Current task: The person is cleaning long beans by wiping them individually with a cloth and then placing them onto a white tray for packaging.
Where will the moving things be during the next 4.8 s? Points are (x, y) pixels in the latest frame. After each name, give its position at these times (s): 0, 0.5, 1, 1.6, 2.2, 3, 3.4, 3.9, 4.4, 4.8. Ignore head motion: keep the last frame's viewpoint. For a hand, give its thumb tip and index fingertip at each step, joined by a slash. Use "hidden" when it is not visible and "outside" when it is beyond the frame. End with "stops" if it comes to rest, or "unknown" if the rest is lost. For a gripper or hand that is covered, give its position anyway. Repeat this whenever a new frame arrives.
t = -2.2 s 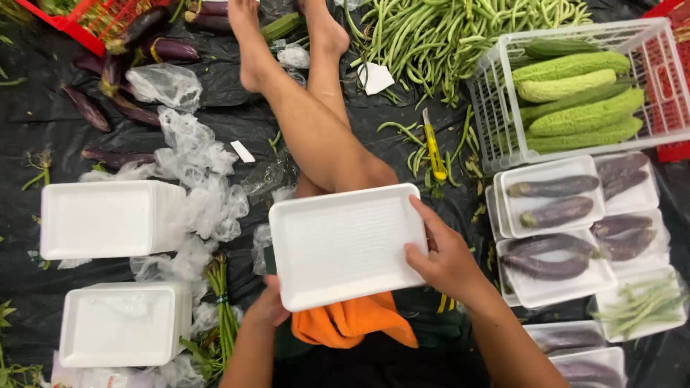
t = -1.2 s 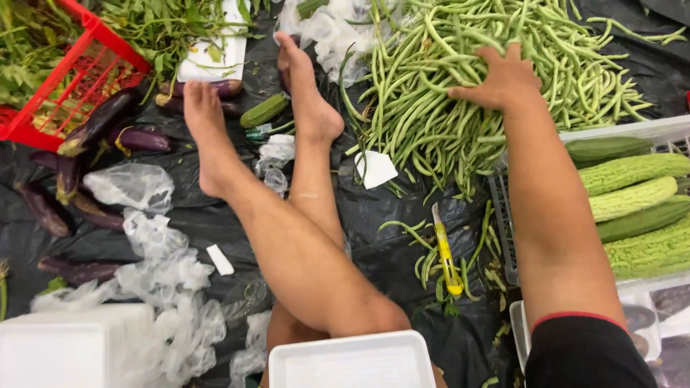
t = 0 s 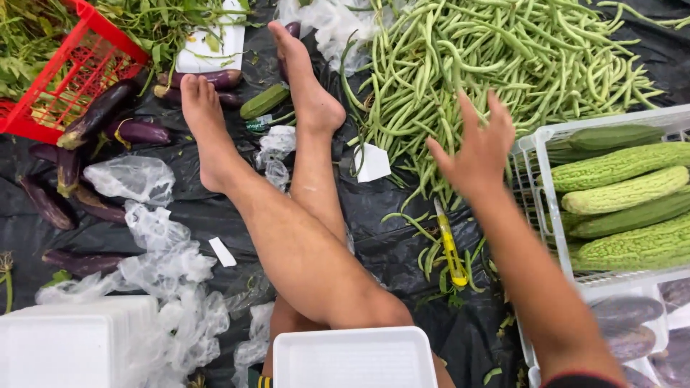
white foam tray: (354, 364) (355, 375) (358, 376) (359, 376) (357, 374) (355, 375) (354, 372) (354, 372) (366, 332) (356, 340)
yellow utility knife: (451, 246) (449, 251) (435, 250) (428, 252) (293, 97) (229, 73) stops
bunch of green beans: (469, 92) (469, 92) (469, 92) (469, 92) (469, 92) (457, 98) (443, 137) (425, 187) (449, 247) (482, 371)
left hand: (277, 39)/(289, 19) (275, 44)/(287, 18) (271, 45)/(274, 21) (270, 44)/(272, 18) (268, 39)/(279, 10) (271, 45)/(270, 7) (273, 46)/(273, 10) (268, 45)/(271, 10) (301, 369)/(305, 347) outside/(299, 365)
right hand: (430, 138)/(463, 90) (454, 267)/(454, 253) (437, 267)/(433, 278) (426, 268)/(431, 235) (361, 198)/(385, 141) (424, 106)/(443, 65) (421, 149)/(433, 101) (419, 186)/(422, 144) (448, 237)/(438, 200) (445, 323)/(436, 278)

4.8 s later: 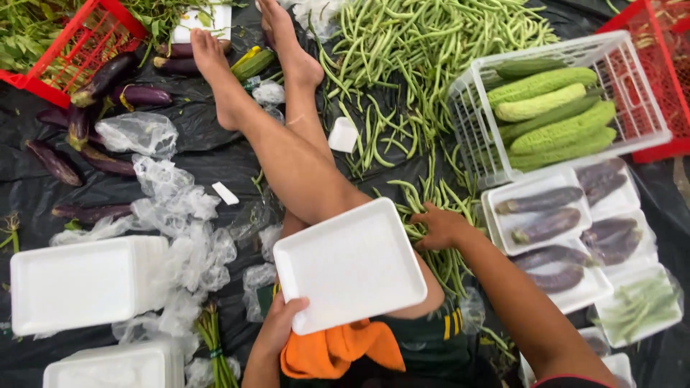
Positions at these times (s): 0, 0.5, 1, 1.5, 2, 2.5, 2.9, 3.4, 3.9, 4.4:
white foam tray: (349, 265) (358, 288) (386, 316) (421, 290) (432, 277) (458, 323) (436, 324) (425, 310) (407, 313) (421, 305)
orange cloth: (340, 349) (340, 349) (340, 349) (345, 321) (345, 325) (350, 339) (357, 342) (355, 333) (348, 338) (348, 321)
single green bean: hidden hidden hidden (311, 349) (311, 355) (327, 376) (333, 369) (339, 363) (334, 356) (329, 349)
bunch of green beans: (437, 226) (455, 280) outside stops
left hand: (300, 302)/(302, 290) (302, 341)/(308, 323) (339, 361)/(333, 319) (335, 378)/(335, 345) outside/(340, 353) outside/(355, 372) outside/(361, 365) (354, 381)/(365, 358) (349, 374)/(359, 358) (344, 361)/(355, 344)
right hand: (420, 249)/(412, 219) (427, 264)/(426, 225) (453, 304)/(441, 272) (468, 337)/(514, 294) (464, 346)/(474, 311) (510, 378)/(531, 346) (487, 376)/(501, 351) (461, 365)/(477, 331) (440, 378)/(457, 344) (447, 366)/(465, 335)

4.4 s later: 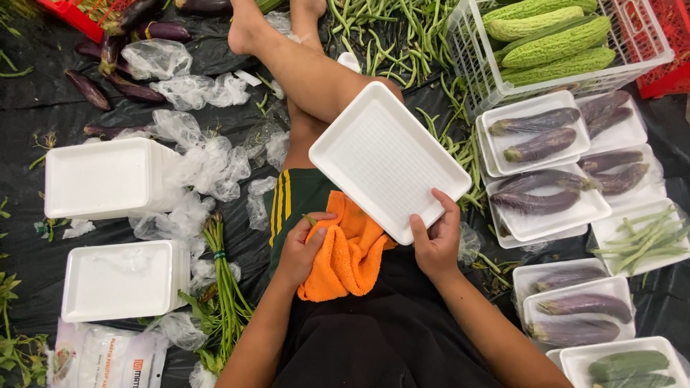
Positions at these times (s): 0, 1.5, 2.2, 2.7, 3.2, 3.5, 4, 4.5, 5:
white foam tray: (389, 163) (397, 161) (363, 218) (347, 180) stops
orange cloth: (344, 251) (342, 255) (302, 267) (391, 263) (544, 283) (491, 255) (445, 250) (382, 275) (394, 287)
single green bean: (309, 219) (308, 218) (229, 215) (343, 252) (296, 236) (294, 188) (319, 213) (332, 212) (343, 211)
left hand: (323, 226)/(334, 217) (322, 227)/(335, 221) (249, 225)/(284, 220) (357, 249)/(380, 233) (290, 203)/(303, 215) (326, 206)/(304, 209) (317, 194)/(320, 182) (366, 275)/(375, 247) (376, 272)/(389, 252)
right hand: (415, 215)/(432, 187) (418, 220)/(446, 186) (396, 269)/(402, 223) (381, 327)/(395, 231) (472, 250)/(453, 216) (484, 250)/(462, 224) (429, 277)/(429, 242) (376, 298)/(360, 275) (375, 308)/(364, 286)

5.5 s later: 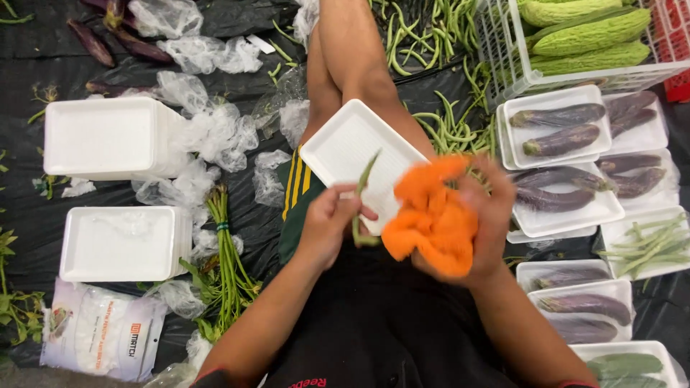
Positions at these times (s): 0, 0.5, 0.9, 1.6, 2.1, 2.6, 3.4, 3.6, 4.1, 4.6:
white foam tray: (363, 165) (363, 165) (355, 152) (376, 120) (369, 117) (335, 131) (354, 137) (365, 143) (380, 139) (380, 139)
orange cloth: (433, 218) (386, 157) (411, 173) (459, 157) (411, 215) (397, 216) (412, 224) (411, 227) (429, 245) (395, 246)
single green bean: (360, 200) (360, 176) (351, 142) (343, 90) (316, 150) (308, 159) (330, 168) (334, 165) (344, 222) (352, 225)
left hand: (355, 197)/(360, 187) (356, 163)/(363, 155) (344, 148)/(349, 145) (339, 91)/(344, 83) (309, 153)/(318, 149) (301, 162)/(308, 160) (325, 171)/(329, 168) (326, 170)/(331, 168) (338, 201)/(344, 200) (370, 214)/(375, 226)
right hand: (405, 238)/(454, 188) (372, 173)/(378, 138) (406, 158)/(415, 130) (483, 148)/(496, 123) (419, 191)/(416, 150) (399, 191)/(389, 156) (401, 203)/(404, 168) (399, 210)/(406, 173) (422, 243)/(427, 213) (371, 252)/(365, 229)

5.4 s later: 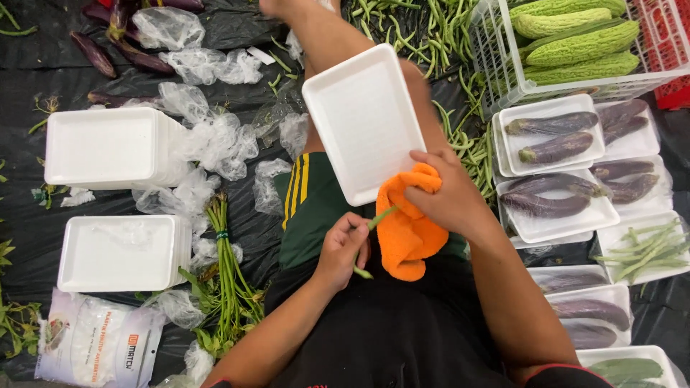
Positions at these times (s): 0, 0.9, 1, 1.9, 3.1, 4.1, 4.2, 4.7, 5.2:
white foam tray: (365, 124) (368, 147) stops
orange cloth: (409, 223) (411, 237) (428, 238) (431, 227) (453, 247) (438, 239) (439, 239) (416, 244) (425, 254)
single green bean: (369, 230) (366, 229) (360, 224) (389, 248) (414, 245) (382, 232) (372, 229) (365, 231) (394, 265)
left hand: (363, 224)/(369, 228) (358, 228)/(367, 225) (352, 224)/(361, 221) (382, 233)/(397, 211) (413, 244)/(428, 217) (402, 236)/(399, 227) (398, 232)/(393, 224) (381, 237)/(369, 223) (393, 255)/(383, 250)
right hand: (408, 193)/(412, 155) (414, 208)/(418, 163) (437, 221)/(437, 181) (413, 233)/(425, 220) (434, 243)/(457, 243) (411, 270)/(457, 198) (425, 265)/(474, 198) (406, 269)/(446, 218) (411, 283)/(414, 230)

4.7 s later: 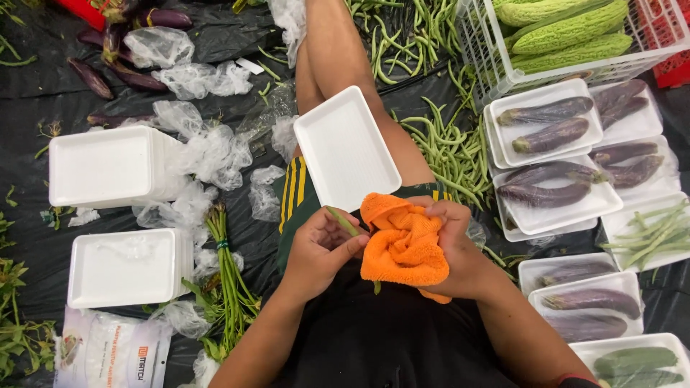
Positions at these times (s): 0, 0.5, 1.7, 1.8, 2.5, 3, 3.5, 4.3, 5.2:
orange cloth: (403, 244) (411, 254) (421, 249) (414, 252) (417, 263) (401, 283) (393, 271) (419, 265) (400, 269)
single green bean: (354, 233) (385, 265) (374, 264) (376, 261) (378, 240) (369, 222) (354, 210) (394, 229) (315, 158)
left hand: (369, 238)/(358, 225) (383, 255)/(373, 251) (380, 241)/(386, 232) (383, 242)/(387, 233) (382, 230)/(386, 226) (375, 219)/(380, 214) (353, 218)/(357, 217) (388, 231)/(392, 235) (316, 142)/(314, 145)
right hand: (395, 269)/(432, 216) (399, 283)/(398, 230) (395, 267)/(407, 213) (394, 268)/(403, 219) (404, 281)/(398, 242) (393, 299)/(382, 254) (379, 295)/(374, 253) (400, 271)/(397, 235) (388, 284)/(377, 248)

